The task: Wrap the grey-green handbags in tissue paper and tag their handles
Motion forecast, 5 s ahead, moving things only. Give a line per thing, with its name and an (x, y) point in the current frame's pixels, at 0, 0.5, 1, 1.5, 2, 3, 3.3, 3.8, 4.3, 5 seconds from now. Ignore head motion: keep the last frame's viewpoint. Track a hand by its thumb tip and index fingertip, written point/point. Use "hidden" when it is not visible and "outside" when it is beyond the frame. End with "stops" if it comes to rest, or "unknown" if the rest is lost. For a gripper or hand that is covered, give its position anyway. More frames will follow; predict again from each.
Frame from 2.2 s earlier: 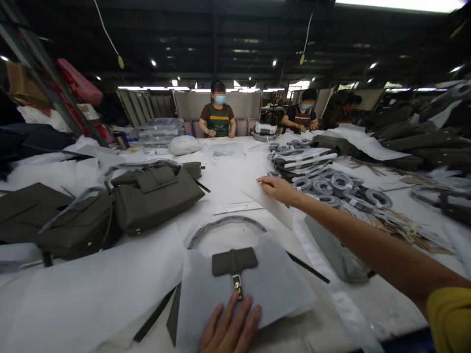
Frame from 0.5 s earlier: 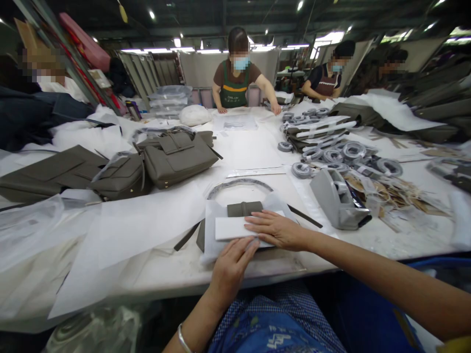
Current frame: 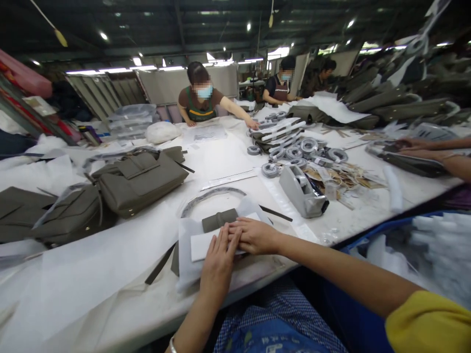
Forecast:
white rectangular foam pad: (222, 239) (227, 238) (222, 236) (212, 232) (211, 232) (217, 229) (222, 233) (222, 241) stops
translucent plastic strip: (283, 206) (283, 206) (283, 206) (293, 212) (291, 212) (270, 253) (262, 269) (267, 262) stops
left hand: (233, 251)/(240, 229) (232, 252)/(243, 234) (236, 256)/(237, 233) (223, 249)/(223, 229) (219, 248)/(221, 228) (223, 247)/(231, 229) (231, 251)/(239, 235) (236, 257)/(241, 241) stops
right hand: (236, 245)/(224, 238) (279, 242)/(275, 231) (266, 233)/(262, 232) (297, 224)/(289, 214) (290, 224)/(286, 225) unknown

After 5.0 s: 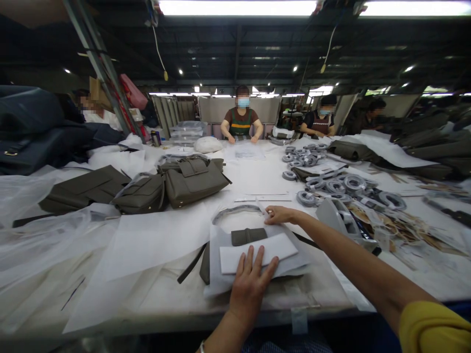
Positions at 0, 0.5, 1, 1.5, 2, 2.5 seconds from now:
translucent plastic strip: (296, 294) (295, 294) (295, 294) (301, 294) (282, 240) (277, 239)
right hand: (265, 222)/(264, 218) (263, 220)/(265, 217) (261, 217)/(261, 216) (263, 203)/(263, 203) (288, 231)/(271, 224) (300, 273)/(280, 256)

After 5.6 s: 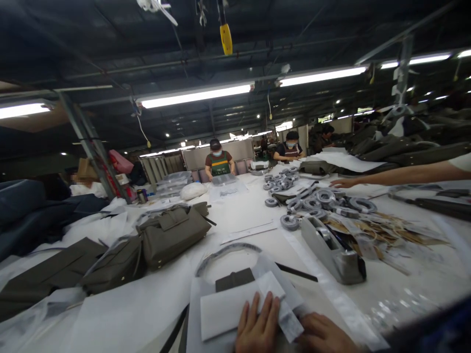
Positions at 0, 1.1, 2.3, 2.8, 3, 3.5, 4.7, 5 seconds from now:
translucent plastic strip: hidden (296, 347) outside outside outside (277, 307) (273, 295) (274, 295)
left hand: (273, 317)/(278, 298) (274, 322)/(276, 297) (273, 320)/(275, 297) (271, 320)/(275, 297) (271, 318)/(274, 296) (271, 320)/(274, 300) (263, 314)/(269, 294) (266, 317)/(269, 296)

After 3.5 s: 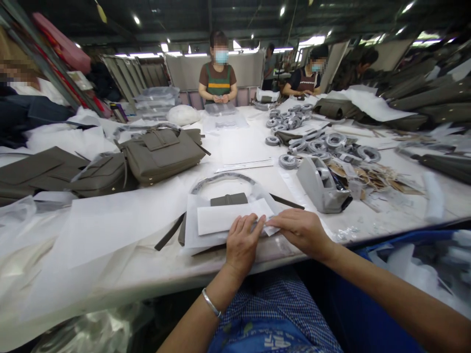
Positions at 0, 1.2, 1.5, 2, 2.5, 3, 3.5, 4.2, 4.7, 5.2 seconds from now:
translucent plastic strip: (267, 224) (264, 216) (265, 215) (265, 216) (266, 217) (264, 216) (264, 213) (262, 216) (262, 214) (260, 209)
right hand: (276, 223)/(265, 225) (319, 180)/(318, 178) (332, 175)/(331, 179) (341, 168)/(338, 173) (349, 210)/(346, 214) (369, 225)/(355, 222) (275, 218)/(282, 214) (257, 212)/(260, 210) (253, 212)/(252, 205) (247, 197)/(248, 193)

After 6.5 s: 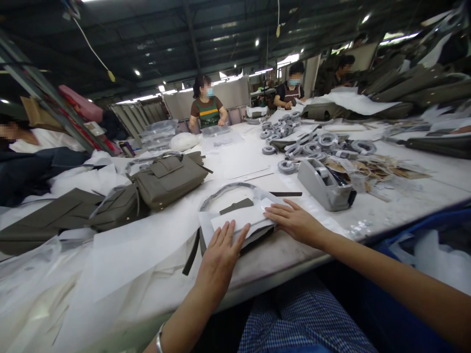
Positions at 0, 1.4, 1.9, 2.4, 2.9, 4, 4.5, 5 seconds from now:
grey-green handbag in tissue paper: (241, 220) (227, 207) (226, 204) (227, 204) (232, 207) (264, 225) stops
white rectangular foam pad: (242, 218) (222, 204) (219, 200) (220, 200) (226, 202) (266, 224) (265, 227) (264, 229)
translucent plastic strip: (265, 206) (246, 183) (241, 178) (244, 181) (253, 182) hidden hidden hidden
translucent plastic strip: (313, 206) (307, 199) (308, 200) (298, 249) (262, 256) hidden (235, 208) (234, 209)
left hand: (233, 246)/(246, 227) (219, 238)/(214, 219) (217, 235)/(208, 217) (218, 235)/(211, 217) (221, 235)/(220, 216) (258, 249)/(271, 238) unknown
right hand: (279, 222)/(264, 215) (312, 206)/(307, 207) (304, 202)/(306, 204) (287, 216)/(284, 216) (246, 225)/(238, 216) (257, 206)/(252, 207) (233, 212)/(237, 207) (231, 200)/(232, 202)

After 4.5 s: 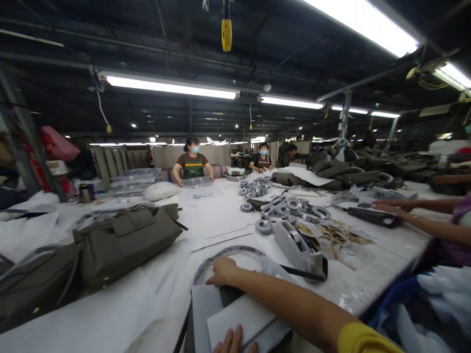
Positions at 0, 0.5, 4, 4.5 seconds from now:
white rectangular foam pad: (247, 315) (246, 319) hidden (269, 275)
bunch of translucent plastic strips: hidden hidden (257, 148) (303, 269)
right hand: (207, 289)/(212, 280) (206, 270)/(206, 273) unknown

